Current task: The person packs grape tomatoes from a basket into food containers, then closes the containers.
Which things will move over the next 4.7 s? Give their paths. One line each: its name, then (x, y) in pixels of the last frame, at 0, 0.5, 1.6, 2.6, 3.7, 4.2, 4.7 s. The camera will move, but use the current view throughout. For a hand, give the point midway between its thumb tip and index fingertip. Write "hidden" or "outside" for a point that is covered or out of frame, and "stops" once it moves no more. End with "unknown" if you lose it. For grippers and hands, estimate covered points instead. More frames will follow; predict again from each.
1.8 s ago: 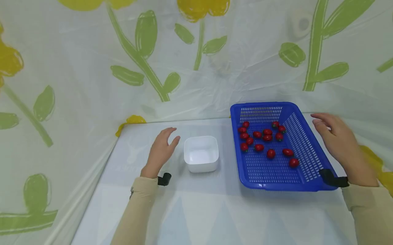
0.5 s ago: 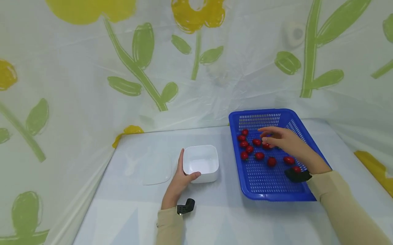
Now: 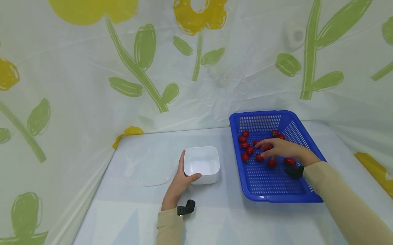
red grape tomato: (259, 158) hidden (259, 146) (236, 151) (212, 158) (203, 166) (200, 169)
right hand: (258, 152) (253, 158) (256, 149) (232, 151) (208, 160) (198, 168) (195, 171)

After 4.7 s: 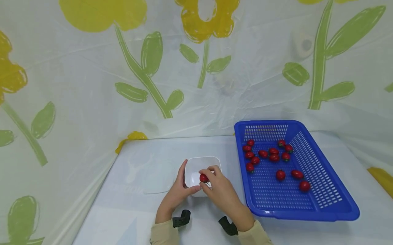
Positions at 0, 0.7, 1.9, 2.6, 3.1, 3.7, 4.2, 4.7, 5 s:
right hand: (198, 180) (197, 181) (201, 177) (204, 178) (221, 168) (249, 167) (271, 170) (278, 172) (279, 171)

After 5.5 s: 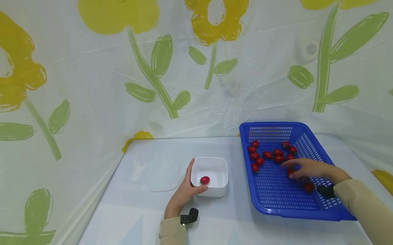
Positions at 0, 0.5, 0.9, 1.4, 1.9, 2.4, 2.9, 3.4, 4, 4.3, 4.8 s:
red grape tomato: (290, 173) (286, 175) (284, 169) (278, 161) (273, 162) (263, 160) (250, 161) (244, 157) (227, 162) (225, 162) (216, 162)
right hand: (285, 173) (284, 177) (282, 172) (274, 162) (269, 164) (260, 162) (248, 161) (243, 156) (225, 163) (220, 162) (214, 160)

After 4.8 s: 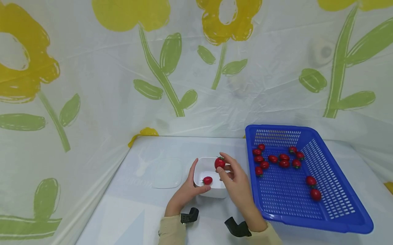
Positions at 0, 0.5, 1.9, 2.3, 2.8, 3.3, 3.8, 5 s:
red grape tomato: (220, 163) (216, 171) (212, 174) (207, 184) stops
right hand: (218, 161) (211, 170) (208, 177) (208, 177) (208, 172) (209, 172) (218, 171) (242, 164)

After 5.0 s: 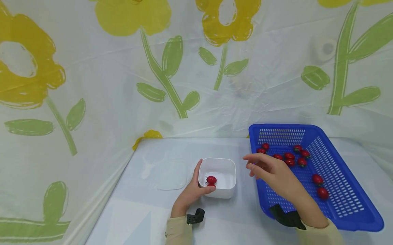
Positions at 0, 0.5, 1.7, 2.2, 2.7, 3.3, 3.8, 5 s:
red grape tomato: (264, 171) (264, 171) (264, 171) (264, 170) (264, 169) (267, 161) (264, 151) (258, 156)
right hand: (246, 163) (257, 163) (266, 170) (263, 171) (262, 172) (263, 164) (261, 151) (257, 155)

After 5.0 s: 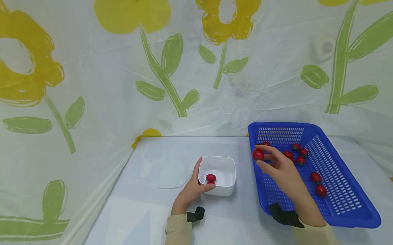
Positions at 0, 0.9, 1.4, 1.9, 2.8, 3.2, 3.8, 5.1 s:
red grape tomato: (258, 154) (252, 154) (235, 160) (221, 168) (218, 172) (219, 173) (216, 184) hidden
right hand: (257, 153) (250, 153) (232, 160) (217, 169) (215, 174) (215, 175) (216, 174) (215, 178)

